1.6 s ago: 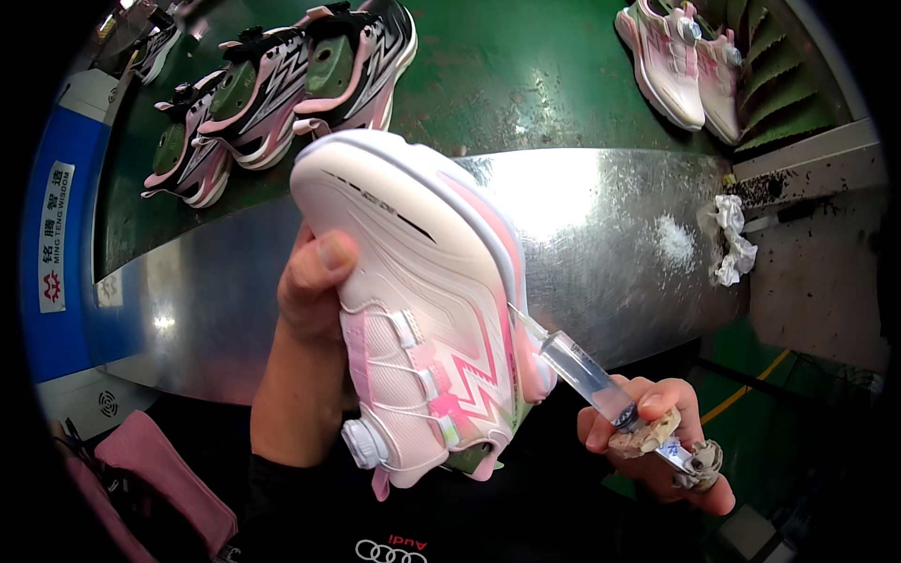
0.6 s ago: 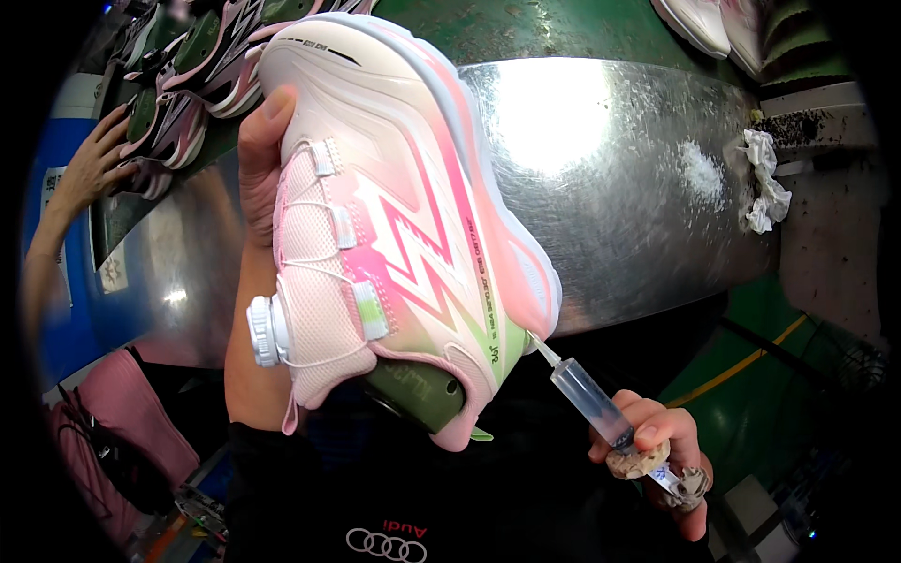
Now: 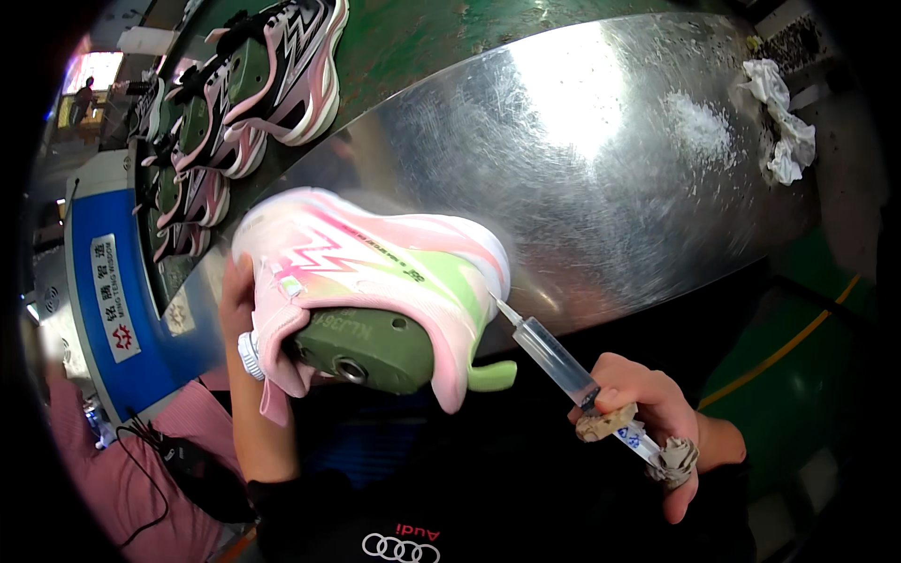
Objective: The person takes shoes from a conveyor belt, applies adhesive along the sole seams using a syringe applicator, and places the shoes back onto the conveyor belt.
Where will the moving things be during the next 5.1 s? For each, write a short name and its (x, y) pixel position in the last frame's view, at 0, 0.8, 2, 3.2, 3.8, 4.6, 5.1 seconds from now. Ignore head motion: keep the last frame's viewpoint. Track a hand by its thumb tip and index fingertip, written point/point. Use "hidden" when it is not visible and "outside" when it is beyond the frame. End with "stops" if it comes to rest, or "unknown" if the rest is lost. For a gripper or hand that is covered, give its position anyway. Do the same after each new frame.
clear adhesive syringe: (574, 381) (541, 401) (672, 538) (648, 485) (635, 470) (722, 176) (713, 159)
pale pink sneaker: (373, 296) (395, 334) (482, 313) (500, 264) (496, 248) (508, 81) outside
left hand: (251, 277)/(279, 238) (348, 431)/(363, 365) (545, 432)/(574, 317) (590, 400)/(631, 343) (579, 390)/(631, 330) (489, 187)/(509, 125) (345, 140)/(311, 113)
right hand: (677, 527)/(601, 400) (610, 561)/(552, 419) unknown

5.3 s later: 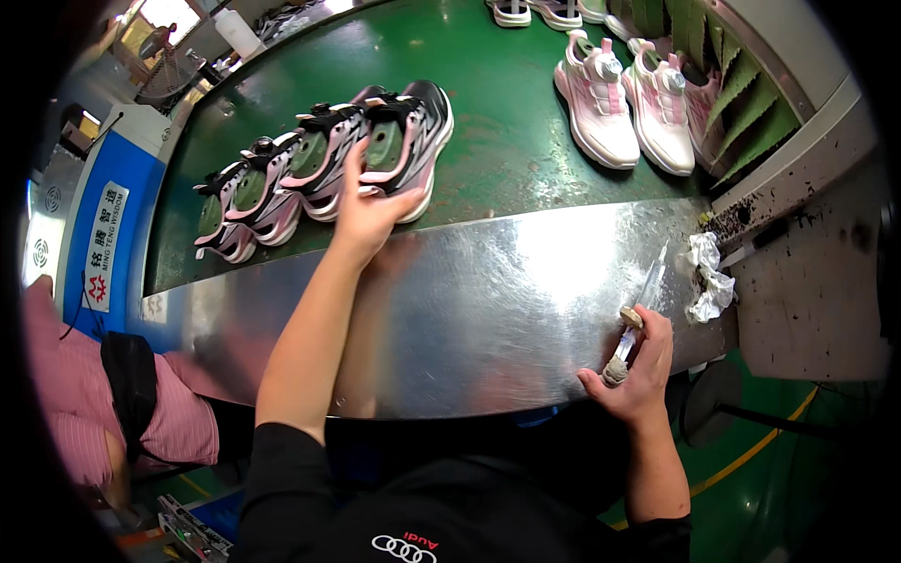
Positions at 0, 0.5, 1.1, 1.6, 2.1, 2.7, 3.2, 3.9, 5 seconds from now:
clear adhesive syringe: (638, 312) (634, 318) (632, 362) (651, 373) (498, 431) (439, 420) (418, 415) (492, 404) (516, 432)
black and pink sneaker: (405, 148) (387, 292) (419, 302) (292, 328) (274, 355) (296, 355) (279, 353) (259, 326) (351, 313)
left hand: (409, 193)/(369, 144) (388, 368)/(350, 295) (411, 201)/(403, 220) (340, 265)/(361, 206) (353, 380)/(357, 274) (363, 404)/(357, 294) (345, 397)/(352, 287) (336, 352)/(347, 251) (294, 257)/(346, 230)
right hand: (581, 367)/(639, 309) (584, 379)/(639, 315) (601, 434)/(640, 350) (667, 479)/(674, 349) outside/(511, 428) outside/(427, 417) outside/(409, 421) (636, 558)/(516, 410) (635, 536)/(530, 439)

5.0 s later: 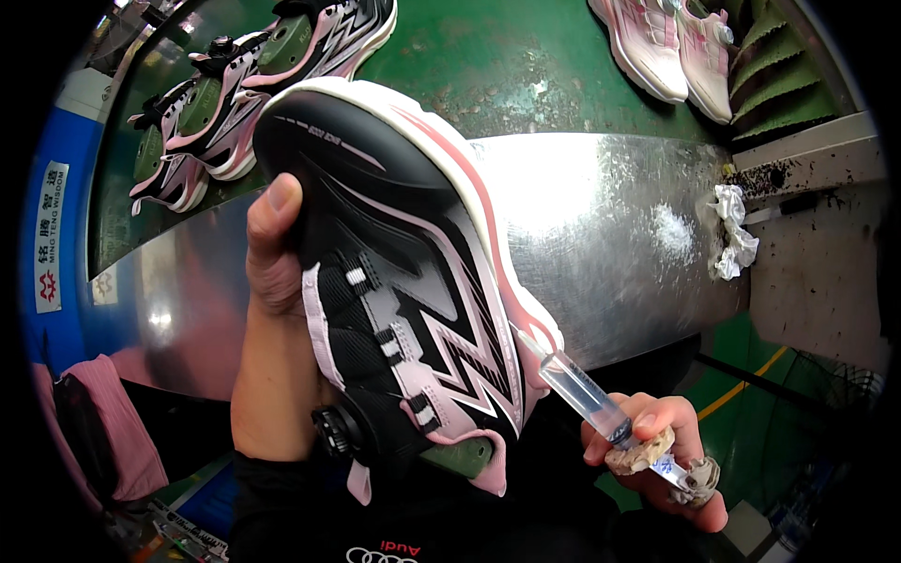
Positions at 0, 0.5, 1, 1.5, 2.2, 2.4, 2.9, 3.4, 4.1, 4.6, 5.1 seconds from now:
clear adhesive syringe: (602, 414) (598, 447) (598, 435) (589, 410) (557, 413) (553, 420) (562, 440) (581, 493) (680, 528) (669, 515) (645, 504)
black and pink sneaker: (408, 281) (413, 289) (405, 302) (364, 329) (323, 338) (332, 346) (393, 355) (417, 357) (518, 366) (542, 362) (548, 338)
left hand: (258, 183)/(339, 137) (272, 151)/(325, 127) (270, 154)/(329, 131) (244, 215)/(285, 208) (214, 365)/(227, 331) (242, 401)/(246, 356) (361, 497)/(378, 425) (439, 498)/(475, 432) (559, 459)/(587, 405) (595, 434)/(617, 390) (613, 427)/(634, 403)
right hand: (735, 507)/(634, 424) (663, 523)/(628, 465) (691, 520)/(630, 449) (683, 502)/(620, 422) (624, 529)/(577, 427) (614, 540)/(569, 438) (623, 562)/(581, 452) outside/(596, 506) outside/(698, 554) outside/(667, 549) outside/(623, 543)

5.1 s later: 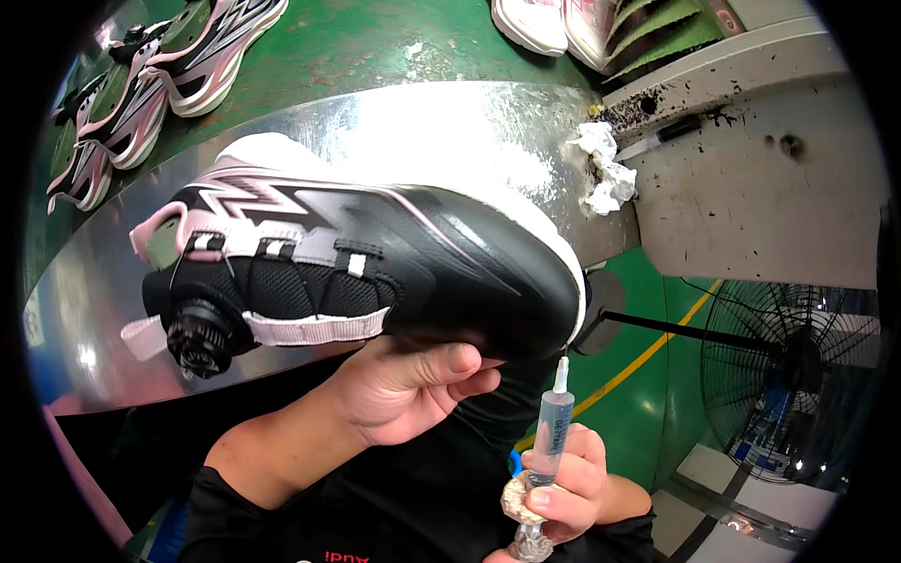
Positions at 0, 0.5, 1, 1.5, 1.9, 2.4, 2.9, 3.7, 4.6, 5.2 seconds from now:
clear adhesive syringe: (545, 453) (528, 452) (521, 443) (553, 315) (520, 214) (511, 219) (517, 215) (506, 224) (512, 221) (446, 188)
black and pink sneaker: (366, 260) (348, 251) (347, 243) (218, 345) (195, 290) (194, 315) (194, 336) (400, 85) outside outside
black and pink sneaker: (214, 51) (214, 51) (214, 51) (214, 51) (214, 51) (214, 51) (214, 51) (214, 51) (244, 11) (165, 163)
left hand: (464, 358)/(483, 326) (458, 351)/(502, 310) (450, 341)/(503, 304) (221, 470)/(244, 397) (95, 352)/(102, 314) (92, 304)/(118, 276) (91, 303)/(117, 284) (218, 330)/(258, 251) (218, 59)/(200, 16) (151, 286)/(110, 201)
right hand: (480, 544)/(525, 500) (457, 533)/(504, 495) (454, 532)/(500, 488) (479, 417)/(554, 328) (456, 291)/(526, 199) (450, 301)/(514, 204) (446, 302)/(518, 204) (446, 299)/(519, 212) (445, 299)/(520, 213) (391, 267)/(459, 179)

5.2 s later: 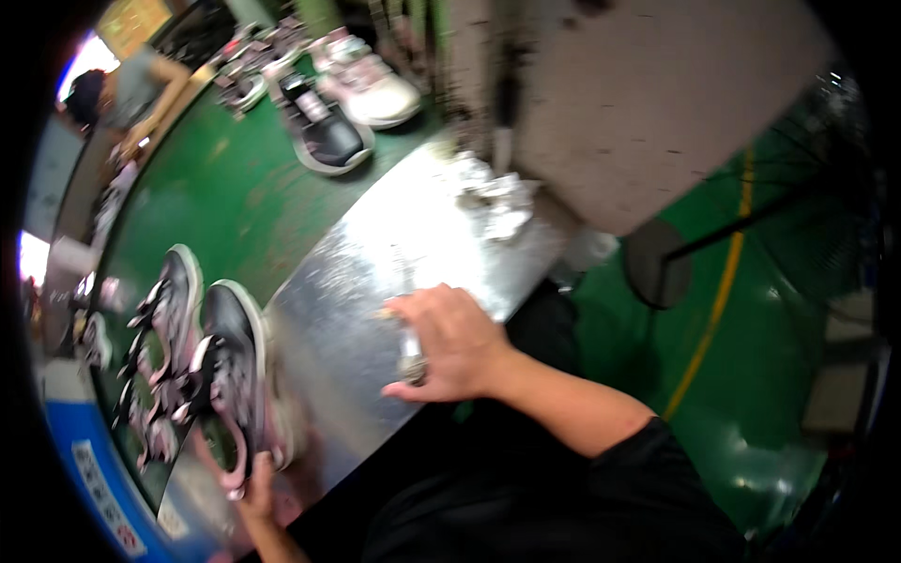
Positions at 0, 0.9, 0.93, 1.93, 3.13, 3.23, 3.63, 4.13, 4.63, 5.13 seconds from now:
clear adhesive syringe: (407, 312) (432, 301) (432, 300) (424, 305) (517, 315) (492, 312) (330, 430) (295, 454) (288, 457) (288, 449)
black and pink sneaker: (318, 121) (351, 104) stops
black and pink sneaker: (237, 383) (344, 346) (344, 346) (344, 346) (277, 412) (274, 416) (311, 422) (336, 425) (337, 426) (323, 426)
left hand: (270, 457)/(214, 419) (382, 127)/(359, 127) (385, 129)/(361, 130) (158, 206)/(169, 202) (230, 359)/(237, 317) (232, 378)/(231, 327) (276, 445)/(237, 372) (293, 471)/(239, 398) (287, 476)/(237, 403) (269, 476)/(232, 392)
right hand: (406, 384)/(407, 304) (429, 385)/(424, 289) (429, 385)/(425, 289) (412, 392)/(418, 287) (551, 401)/(526, 276) (577, 402)/(502, 271) outside/(291, 431) outside/(254, 460) outside/(242, 461) outside/(248, 457)

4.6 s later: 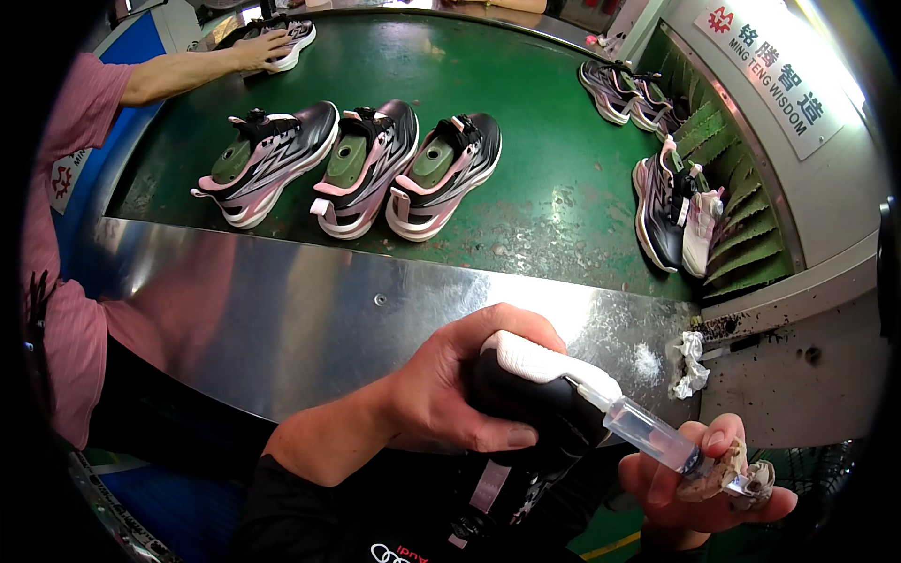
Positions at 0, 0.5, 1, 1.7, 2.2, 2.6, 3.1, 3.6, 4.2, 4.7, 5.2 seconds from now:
clear adhesive syringe: (669, 445) (668, 439) (656, 440) (616, 442) (598, 470) (589, 498) (585, 494) (576, 475) (553, 474) (555, 485) (560, 518)
black and pink sneaker: (538, 419) (531, 411) (516, 401) (519, 365) (543, 365) (568, 379) (579, 392) (474, 404) (414, 404) (431, 420) (433, 411)
left hand: (525, 447)/(556, 348) (524, 440)/(550, 331) (503, 400)/(516, 294) (467, 318)/(500, 256) (445, 275)/(488, 244) (432, 241)/(472, 238) (420, 238)/(456, 238) (322, 287)/(347, 300) (277, 411)/(289, 372) (353, 518)/(375, 459) (414, 526)/(451, 476)
right hand: (789, 499)/(720, 436) (785, 497)/(722, 435) (758, 501)/(697, 440) (708, 513)/(648, 446) (692, 531)/(621, 472) (673, 544)/(611, 504) (659, 549)/(607, 502) (638, 550)/(592, 483) outside/(565, 485) outside/(569, 497) outside/(573, 520)

